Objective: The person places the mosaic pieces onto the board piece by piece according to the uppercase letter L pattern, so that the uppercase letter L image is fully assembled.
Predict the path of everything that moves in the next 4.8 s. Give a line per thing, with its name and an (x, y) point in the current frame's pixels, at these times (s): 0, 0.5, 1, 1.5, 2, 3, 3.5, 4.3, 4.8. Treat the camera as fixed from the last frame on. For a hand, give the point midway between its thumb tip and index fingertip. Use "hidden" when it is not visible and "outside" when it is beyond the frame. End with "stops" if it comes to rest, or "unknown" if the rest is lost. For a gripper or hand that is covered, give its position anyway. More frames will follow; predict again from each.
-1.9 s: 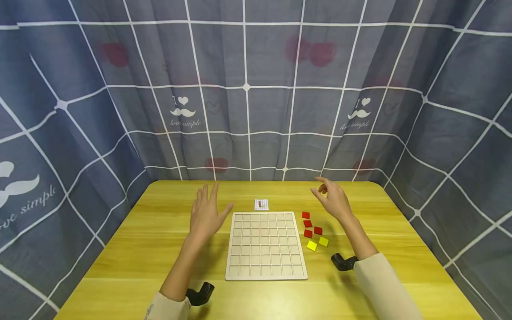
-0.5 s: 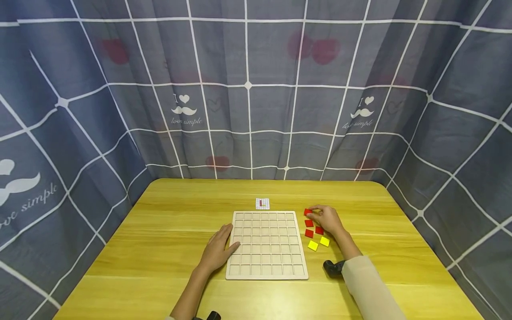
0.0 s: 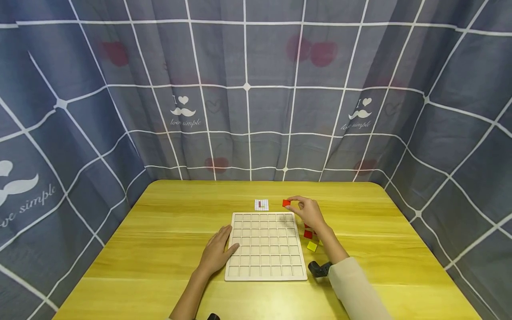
red square mosaic tile: (286, 203) (260, 217) (256, 223) stops
red square mosaic tile: (308, 224) (308, 224) (308, 224) (308, 224) (308, 223) (308, 222) (291, 213) (256, 229) (255, 232)
right hand: (285, 205) (257, 219) (253, 225) (253, 225) (281, 216) (307, 225) (290, 216) (254, 231) (253, 234)

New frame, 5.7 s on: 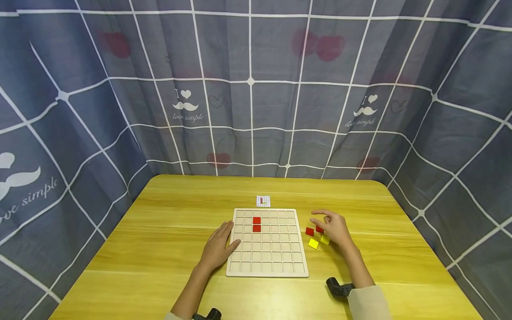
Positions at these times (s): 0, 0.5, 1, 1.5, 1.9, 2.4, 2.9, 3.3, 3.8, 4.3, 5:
red square mosaic tile: (319, 229) (320, 227) (313, 221) (274, 229) (258, 235) stops
red square mosaic tile: (310, 231) (310, 231) (310, 231) (310, 231) (310, 231) (310, 231) (310, 231) (310, 231) (309, 231) (306, 226) (260, 240)
right hand: (310, 218) (318, 230) (310, 224) (270, 233) (254, 238) (252, 239) (275, 226) (305, 228) (310, 233) (306, 228) (260, 243)

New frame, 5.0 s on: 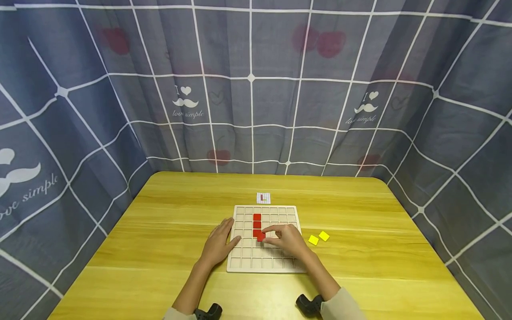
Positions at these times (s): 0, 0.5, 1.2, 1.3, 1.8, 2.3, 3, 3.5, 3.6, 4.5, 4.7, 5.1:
yellow square mosaic tile: (324, 236) (324, 236) (324, 236) (324, 236) (324, 236) (323, 234) (300, 221) (275, 229) (271, 231) (267, 242) stops
right hand: (260, 239) (255, 245) (282, 237) (294, 234) (322, 234) (325, 239) (300, 224) (274, 232) (270, 235) (265, 244) (265, 245) (279, 240)

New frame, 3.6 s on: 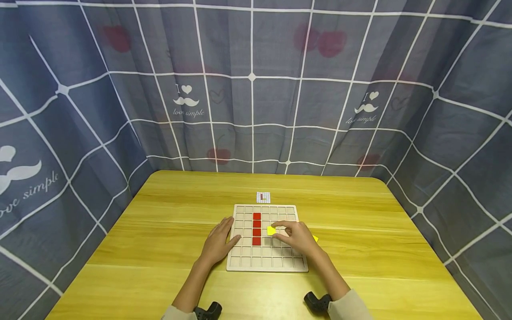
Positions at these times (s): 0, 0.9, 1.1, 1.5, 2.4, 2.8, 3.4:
yellow square mosaic tile: (271, 230) (267, 241) stops
yellow square mosaic tile: (316, 238) (316, 238) (316, 238) (315, 238) (313, 237) (305, 229) hidden
right hand: (270, 234) (265, 243) (265, 244) (278, 239) (313, 241) (306, 233) unknown

